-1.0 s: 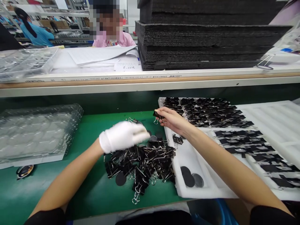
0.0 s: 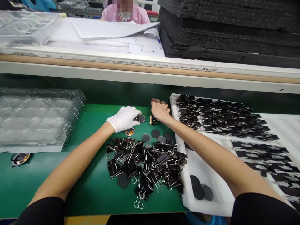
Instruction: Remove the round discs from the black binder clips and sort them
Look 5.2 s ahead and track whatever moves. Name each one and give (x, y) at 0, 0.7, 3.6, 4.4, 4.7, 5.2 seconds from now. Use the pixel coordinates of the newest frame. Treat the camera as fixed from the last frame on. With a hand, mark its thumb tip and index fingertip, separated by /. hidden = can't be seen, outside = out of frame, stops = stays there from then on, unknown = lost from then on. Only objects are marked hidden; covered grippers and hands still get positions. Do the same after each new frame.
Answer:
black binder clip: (154, 120) (154, 119) (285, 176) hidden hidden hidden
dark round disc with clip attached: (141, 118) (147, 118) (276, 173) hidden hidden hidden
orange and black round part: (130, 131) (130, 131) (130, 131) (137, 125) (140, 123) (140, 125)
dark round disc: (198, 139) (198, 139) (198, 139) (198, 139) (198, 139) (198, 133)
left hand: (139, 122)/(140, 115) (144, 122)/(146, 115) (148, 114)/(145, 111) (138, 130)/(136, 123) (141, 128)/(139, 121) (140, 133)/(142, 120)
right hand: (152, 99)/(153, 101) (157, 100)/(156, 102) (286, 182)/(279, 174) (197, 145)/(193, 143) (201, 145)/(195, 138) (201, 132)/(194, 130)

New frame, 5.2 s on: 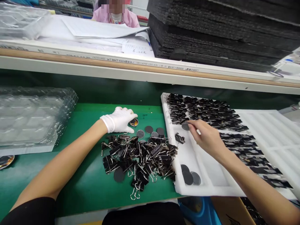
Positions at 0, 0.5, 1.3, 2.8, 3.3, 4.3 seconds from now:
dark round disc: (186, 126) (137, 120) (136, 119) (136, 118) (138, 119) (137, 121)
black binder clip: hidden hidden (156, 136) (143, 119) (144, 119) (139, 116)
left hand: (134, 130)/(135, 118) (136, 127)/(133, 119) (139, 127)/(132, 114) (138, 123)/(135, 117) (139, 123)/(138, 118) (135, 127)/(140, 112)
right hand: (188, 125)/(182, 124) (135, 120)/(139, 118) (160, 133)/(159, 137) (144, 101)/(144, 102) (145, 101)/(145, 103) (159, 130)/(155, 127)

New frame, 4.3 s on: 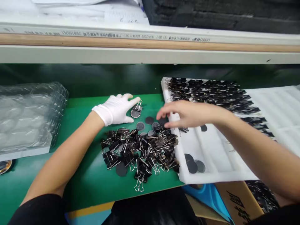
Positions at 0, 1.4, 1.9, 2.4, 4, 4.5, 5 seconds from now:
dark round disc: (135, 113) (133, 109) (134, 109) (138, 109) (283, 154) (261, 152) hidden
black binder clip: (137, 108) (128, 109) (129, 110) (135, 109) (268, 152) (249, 153) hidden
black binder clip: hidden (141, 110) (142, 110) (143, 110) (289, 156) (268, 152) hidden
left hand: (134, 120)/(138, 103) (131, 115)/(126, 108) (132, 115)/(127, 108) (136, 114)/(133, 107) (138, 100)/(138, 101) unknown
right hand: (160, 122)/(155, 119) (146, 93)/(140, 90) (137, 89)/(140, 88) (145, 88)/(144, 88) (288, 162)/(275, 152) (270, 156)/(260, 150) (270, 158)/(260, 154)

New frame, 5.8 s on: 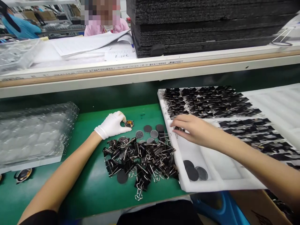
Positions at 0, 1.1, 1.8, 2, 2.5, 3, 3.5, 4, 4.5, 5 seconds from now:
dark round disc: hidden (131, 124) (124, 123) (125, 122) (127, 124) (132, 122) (130, 123) (128, 125) (122, 126) (126, 124)
black binder clip: hidden hidden (136, 125) (138, 125) (139, 122) (138, 123) (138, 123) (130, 120) hidden hidden
black binder clip: hidden hidden hidden hidden hidden hidden hidden hidden (131, 127) (145, 115)
left hand: (129, 129)/(124, 122) (136, 130)/(135, 121) (130, 126)/(128, 120) (131, 127)/(128, 120) (131, 130)/(130, 122) (135, 128)/(134, 119) (135, 127)/(132, 120) (128, 130)/(133, 119) (126, 117)/(127, 116) (127, 136)/(126, 141)
right hand: (172, 131)/(170, 131) (142, 125)/(132, 126) (142, 119)/(139, 120) (142, 112)/(135, 110) (138, 110)/(139, 107) (140, 109)/(141, 107) (136, 107)/(137, 108) (127, 143)/(127, 144) (128, 120)/(133, 123) (143, 121)/(142, 109)

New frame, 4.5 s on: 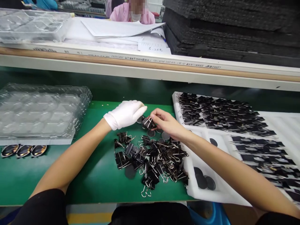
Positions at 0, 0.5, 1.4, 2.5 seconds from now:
dark round disc: (140, 119) (142, 119) (144, 118) (152, 122)
black binder clip: hidden hidden (138, 117) (148, 123)
black binder clip: (149, 123) (167, 114) (157, 122) (157, 122)
left hand: (145, 112)/(144, 111) (148, 131)/(144, 136) (140, 122)/(138, 115) (152, 129)/(145, 119)
right hand: (149, 115)/(151, 119) (165, 118)/(164, 107) (153, 101)/(155, 100) (163, 103)/(162, 106)

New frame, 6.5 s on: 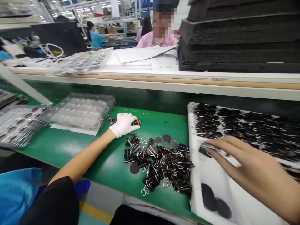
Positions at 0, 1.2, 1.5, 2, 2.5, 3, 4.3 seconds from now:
orange and black round part: (136, 123) (155, 126) hidden hidden hidden hidden hidden
black binder clip: hidden (183, 147) (184, 147) (182, 136) (167, 124) stops
left hand: (139, 126)/(137, 120) (157, 130)/(159, 115) (156, 127)/(158, 116) (156, 127)/(155, 121) (156, 126)/(154, 120) (158, 130)/(157, 123) (162, 129)/(162, 122)
right hand: (199, 144)/(195, 139) (191, 151)/(192, 148) (194, 143)/(193, 146) (189, 137)/(188, 139) (164, 111)/(169, 116) (169, 106)/(168, 109) (171, 107)/(172, 110)

